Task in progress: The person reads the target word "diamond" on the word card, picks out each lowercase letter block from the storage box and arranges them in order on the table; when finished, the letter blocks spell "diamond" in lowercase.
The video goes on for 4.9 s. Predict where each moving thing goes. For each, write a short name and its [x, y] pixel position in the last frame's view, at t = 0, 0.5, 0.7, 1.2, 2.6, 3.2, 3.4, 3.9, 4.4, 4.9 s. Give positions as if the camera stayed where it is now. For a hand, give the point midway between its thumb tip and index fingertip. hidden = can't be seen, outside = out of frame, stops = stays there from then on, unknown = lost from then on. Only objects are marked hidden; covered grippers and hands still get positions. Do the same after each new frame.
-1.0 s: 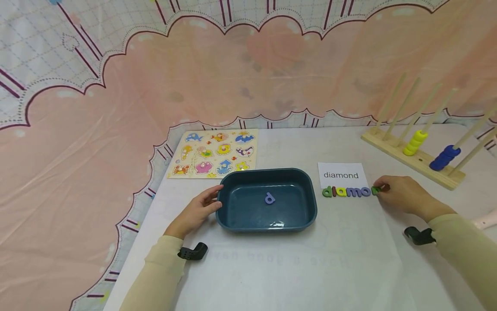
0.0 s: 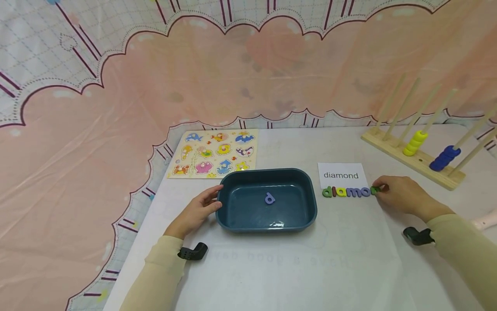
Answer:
right hand: [369, 191] [368, 190] [364, 183] [326, 177] [267, 192] [264, 185] [261, 184] [257, 182] [252, 191] [252, 197]

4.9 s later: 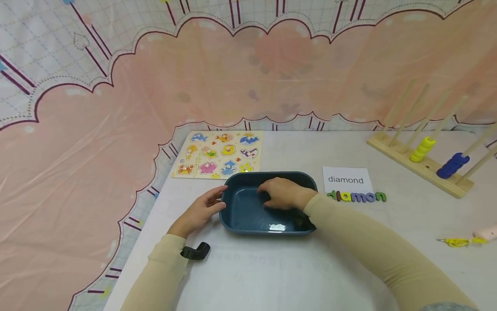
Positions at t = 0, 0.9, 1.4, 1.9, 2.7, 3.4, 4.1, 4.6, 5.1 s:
purple letter d block: hidden hidden hidden hidden hidden [290, 184] [321, 183] [333, 183] [354, 187]
right hand: [256, 199] [254, 205] [255, 204] [261, 203] [259, 196] [278, 187] [308, 185] [320, 185] [341, 188]

